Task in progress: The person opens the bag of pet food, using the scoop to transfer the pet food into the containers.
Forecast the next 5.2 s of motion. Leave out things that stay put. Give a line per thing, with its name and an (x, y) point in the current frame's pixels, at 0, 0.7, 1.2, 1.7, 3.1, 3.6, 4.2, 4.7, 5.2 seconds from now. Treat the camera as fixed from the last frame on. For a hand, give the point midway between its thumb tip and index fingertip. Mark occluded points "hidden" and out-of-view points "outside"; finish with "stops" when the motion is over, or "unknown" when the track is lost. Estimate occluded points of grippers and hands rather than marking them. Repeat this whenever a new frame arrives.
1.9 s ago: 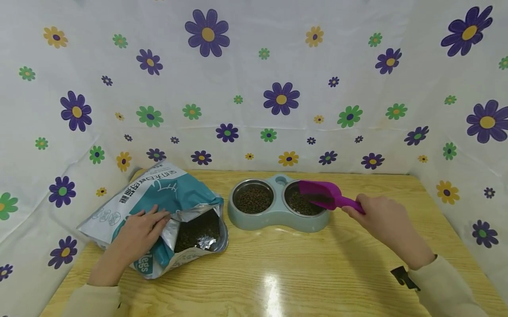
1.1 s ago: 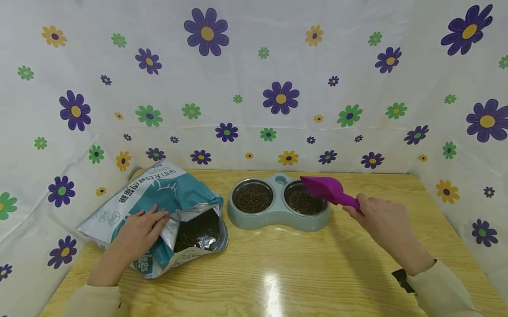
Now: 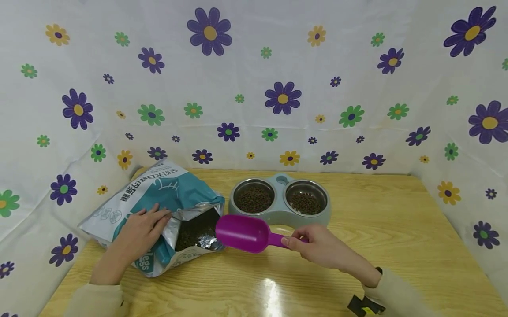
magenta plastic scoop: (255, 236) (230, 235) (221, 236) (222, 237) (292, 208) (322, 194) (329, 188) (331, 187) (299, 206)
right hand: (277, 241) (247, 230) (239, 233) (247, 238) (314, 221) (335, 209) (341, 209) (343, 211) (315, 220)

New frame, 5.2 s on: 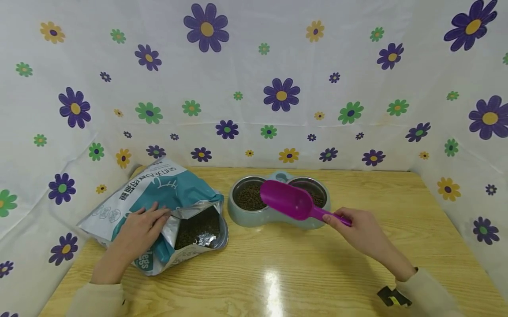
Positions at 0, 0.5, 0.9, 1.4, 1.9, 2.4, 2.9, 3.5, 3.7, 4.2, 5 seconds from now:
magenta plastic scoop: (298, 203) (249, 231) (236, 237) (221, 234) (218, 235) (222, 236) (225, 236) (237, 224) (251, 219) (304, 201) (326, 192)
right hand: (314, 218) (271, 238) (253, 237) (237, 233) (237, 235) (248, 240) (254, 241) (267, 233) (279, 227) (324, 213) (339, 202)

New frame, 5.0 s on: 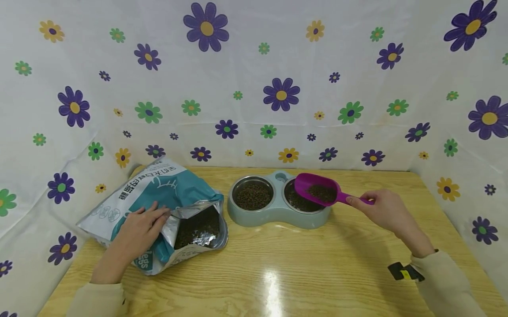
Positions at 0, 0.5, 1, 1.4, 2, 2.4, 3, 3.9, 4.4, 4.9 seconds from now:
magenta plastic scoop: (325, 192) (325, 191) (326, 191) (323, 197) (328, 191) (308, 207) (254, 234) (224, 234) (217, 234) (214, 233)
right hand: (338, 201) (337, 203) (335, 207) (332, 211) (341, 205) (325, 216) (280, 238) (244, 231) (234, 231) (235, 233)

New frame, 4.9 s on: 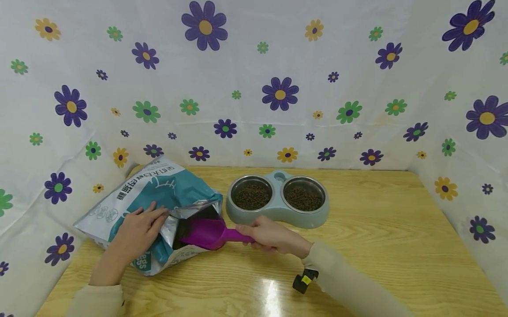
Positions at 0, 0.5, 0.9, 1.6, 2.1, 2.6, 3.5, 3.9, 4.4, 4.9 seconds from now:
magenta plastic scoop: (213, 233) (218, 234) (226, 230) (278, 209) (330, 195) (330, 192) (336, 187) (339, 186) (380, 199) (380, 208)
left hand: (166, 210) (166, 209) (166, 209) (166, 209) (168, 207) (168, 207) (168, 208) (168, 208) (170, 211) (180, 228)
right hand: (234, 233) (242, 234) (254, 232) (303, 218) (347, 205) (342, 198) (345, 204) (350, 209) (379, 214) (378, 221)

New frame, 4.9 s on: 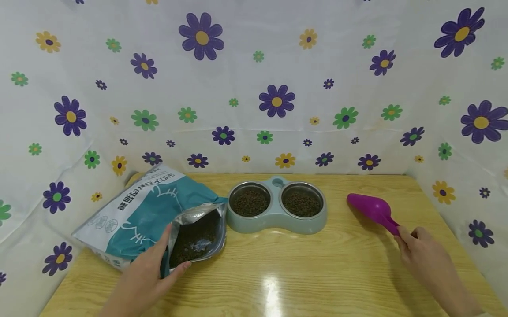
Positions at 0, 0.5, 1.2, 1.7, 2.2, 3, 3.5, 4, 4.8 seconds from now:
magenta plastic scoop: (377, 212) (371, 222) (372, 225) stops
teal and white pet food bag: (151, 220) (151, 220) (152, 221) (152, 223) (152, 220) (152, 221) (146, 209) (129, 200) (127, 201)
left hand: (178, 235) (178, 246) (175, 247) (175, 260) (172, 265) (166, 268) (129, 214) (52, 176) (61, 172)
right hand: (376, 225) (367, 249) (358, 248) (261, 221) (215, 202) (214, 206) (198, 169) (172, 134) (161, 134)

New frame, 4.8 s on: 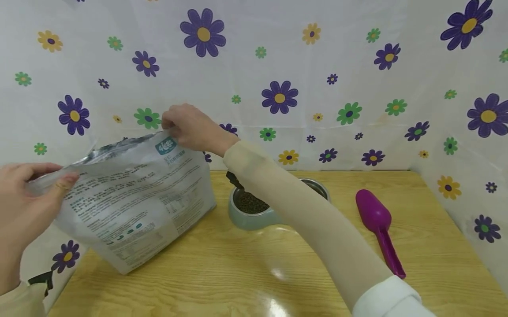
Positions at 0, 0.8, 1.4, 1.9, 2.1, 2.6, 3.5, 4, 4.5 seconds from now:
left hand: (67, 171) (111, 152) (130, 156) (112, 162) (109, 167) (124, 162) (122, 161) (109, 174) (108, 168)
right hand: (165, 133) (157, 139) (159, 143) (160, 143) (162, 142) (155, 146) (137, 154) (135, 158) (132, 150)

